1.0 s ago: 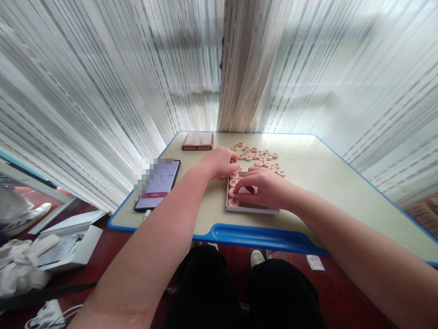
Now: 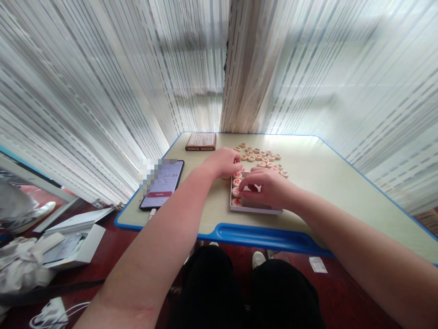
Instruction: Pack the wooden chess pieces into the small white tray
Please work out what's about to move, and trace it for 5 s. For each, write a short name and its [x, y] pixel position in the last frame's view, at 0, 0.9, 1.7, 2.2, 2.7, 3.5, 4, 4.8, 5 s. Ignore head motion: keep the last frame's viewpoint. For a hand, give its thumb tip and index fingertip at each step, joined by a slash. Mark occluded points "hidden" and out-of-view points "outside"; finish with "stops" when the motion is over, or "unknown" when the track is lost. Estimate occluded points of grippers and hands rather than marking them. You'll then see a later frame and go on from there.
left hand: [237, 166]/[238, 169] [235, 165]/[237, 169] [229, 165]/[235, 167] [231, 161]/[241, 159] [239, 165]/[247, 163] [253, 162]/[253, 166] [239, 165]/[251, 167] [246, 165]/[251, 168] [248, 168]/[255, 169]
right hand: [239, 193]/[240, 194] [242, 183]/[239, 183] [271, 160]/[266, 161] [269, 160]/[263, 159] [263, 164]/[258, 164] [262, 163]/[254, 164] [263, 160]/[254, 161] [257, 167]/[253, 168] [256, 166]/[254, 167]

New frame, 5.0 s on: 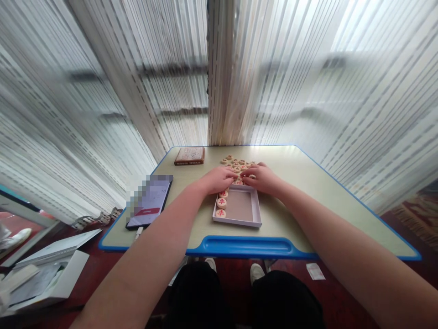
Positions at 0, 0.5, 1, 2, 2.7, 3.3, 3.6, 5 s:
round wooden chess piece with red character: hidden [248, 182] [245, 183] [247, 182] [239, 191] [242, 194] [247, 194] [234, 187]
left hand: [233, 178]/[241, 179] [230, 178]/[239, 179] [231, 178]/[236, 179] [229, 176]/[228, 178] [229, 175]/[230, 174] [226, 175]/[229, 175] [225, 175]/[229, 175] [226, 174]/[228, 171]
right hand: [242, 177]/[240, 177] [246, 169]/[240, 170] [243, 190]/[242, 187] [251, 181]/[245, 184] [243, 193]/[233, 190] [248, 195]/[242, 196] [251, 197]/[242, 195] [235, 190]/[238, 188]

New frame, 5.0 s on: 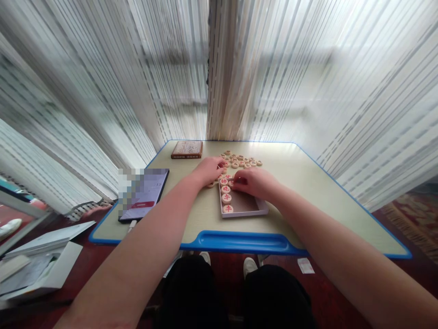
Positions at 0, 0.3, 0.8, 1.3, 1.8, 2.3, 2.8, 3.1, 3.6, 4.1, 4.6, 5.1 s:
left hand: [224, 169]/[226, 166] [224, 169]/[225, 166] [220, 169]/[227, 169] [218, 169]/[227, 169] [224, 170]/[226, 170] [226, 172]/[225, 171] [232, 164]/[232, 153] [233, 167]/[233, 156] [235, 168]/[238, 160] [228, 166]/[225, 166] [228, 167]/[230, 165] [228, 168]/[230, 167]
right hand: [233, 186]/[236, 183] [231, 186]/[233, 183] [234, 185]/[234, 185] [234, 185]/[232, 186] [233, 185]/[234, 183] [235, 182]/[235, 182] [239, 171]/[235, 165] [236, 172]/[232, 163] [235, 174]/[236, 171] [232, 209]/[229, 206] stops

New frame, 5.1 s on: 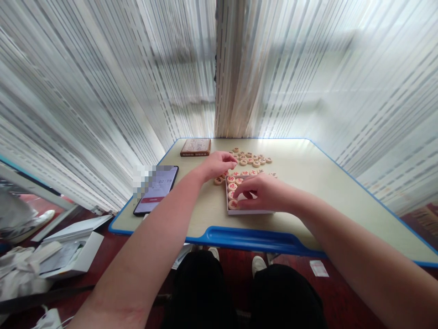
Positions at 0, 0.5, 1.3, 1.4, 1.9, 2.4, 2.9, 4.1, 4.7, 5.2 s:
left hand: [236, 165]/[238, 164] [237, 165]/[239, 165] [237, 165]/[238, 166] [236, 165]/[238, 165] [236, 166]/[238, 166] [236, 166]/[238, 166] [234, 167]/[238, 166] [225, 170]/[232, 172] [230, 165]/[238, 162] [223, 165]/[237, 164]
right hand: [239, 203]/[235, 201] [249, 206]/[244, 213] [238, 205]/[233, 204] [238, 205]/[233, 205] [242, 185]/[240, 187] [239, 185]/[238, 187] [243, 176]/[243, 177] [258, 172]/[250, 173] [255, 164]/[247, 159] [269, 177]/[268, 175]

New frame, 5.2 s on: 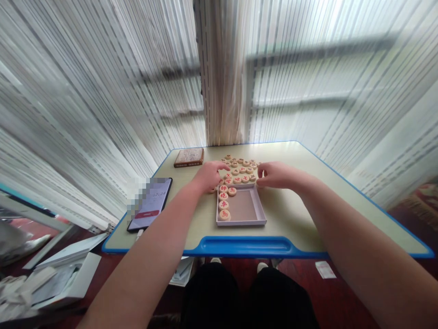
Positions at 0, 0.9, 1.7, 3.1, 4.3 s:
round wooden chess piece with red character: [253, 178] [250, 178] [248, 178] [234, 189] [231, 188]
right hand: [259, 182]/[259, 179] [249, 178]/[246, 180] [246, 178]/[248, 179] [236, 189]/[234, 189] [232, 192]/[233, 190]

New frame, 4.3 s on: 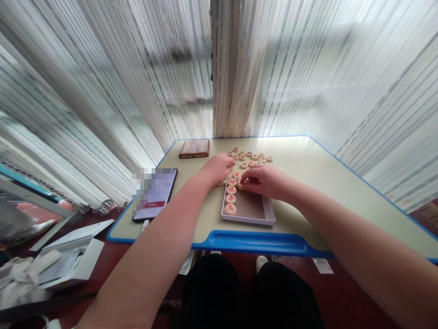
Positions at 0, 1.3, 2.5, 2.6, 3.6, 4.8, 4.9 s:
left hand: [231, 166]/[235, 167] [230, 167]/[235, 166] [230, 167]/[234, 166] [230, 167]/[234, 165] [244, 161]/[242, 156] [244, 165]/[239, 166] [239, 165]/[233, 167]
right hand: [242, 187]/[242, 184] [249, 186]/[246, 190] [247, 183]/[244, 183] [244, 184]/[241, 182] [246, 173]/[249, 171] [247, 177]/[245, 172] [250, 186]/[245, 182]

